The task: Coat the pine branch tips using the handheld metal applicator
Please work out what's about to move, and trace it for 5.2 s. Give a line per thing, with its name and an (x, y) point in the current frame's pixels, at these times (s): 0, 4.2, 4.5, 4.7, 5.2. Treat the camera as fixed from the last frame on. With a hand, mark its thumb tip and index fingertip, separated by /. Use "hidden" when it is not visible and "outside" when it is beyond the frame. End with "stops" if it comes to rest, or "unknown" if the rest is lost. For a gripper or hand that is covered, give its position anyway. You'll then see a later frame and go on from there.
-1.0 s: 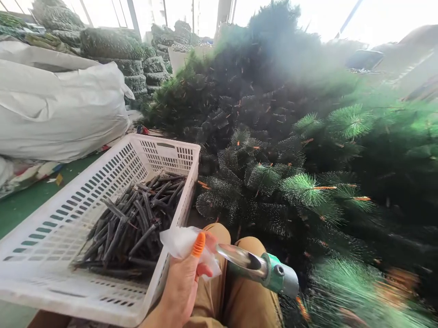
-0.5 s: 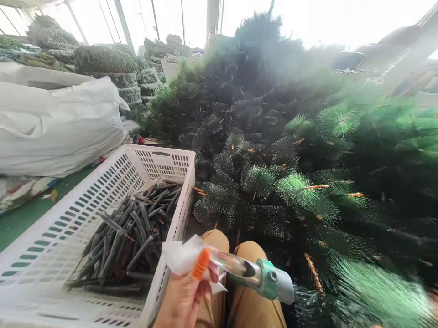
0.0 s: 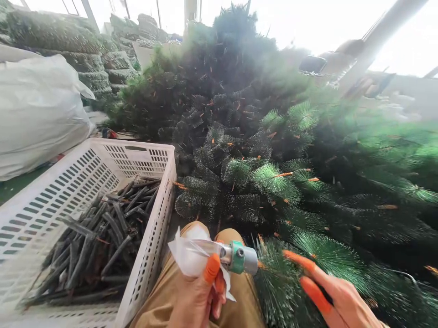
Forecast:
white plastic sleeves: (193, 256) (161, 308) (156, 308) (153, 309) (158, 299)
artificial pine branch tip: (287, 278) (104, 233) (47, 227) hidden hidden
left hand: (217, 255)/(221, 257) (159, 302)/(163, 266) unknown
right hand: (301, 282)/(286, 261) (119, 238)/(121, 239) (75, 304)/(94, 251) (172, 317)/(178, 283) (179, 323)/(177, 304)

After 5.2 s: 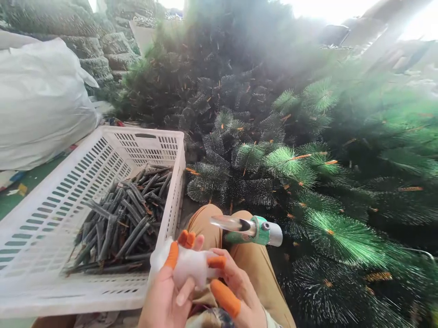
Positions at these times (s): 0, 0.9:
white plastic sleeves: (188, 266) (209, 258)
left hand: (182, 249)/(188, 234) (204, 240)/(208, 237)
right hand: (211, 284)/(205, 270) (243, 294)/(227, 244)

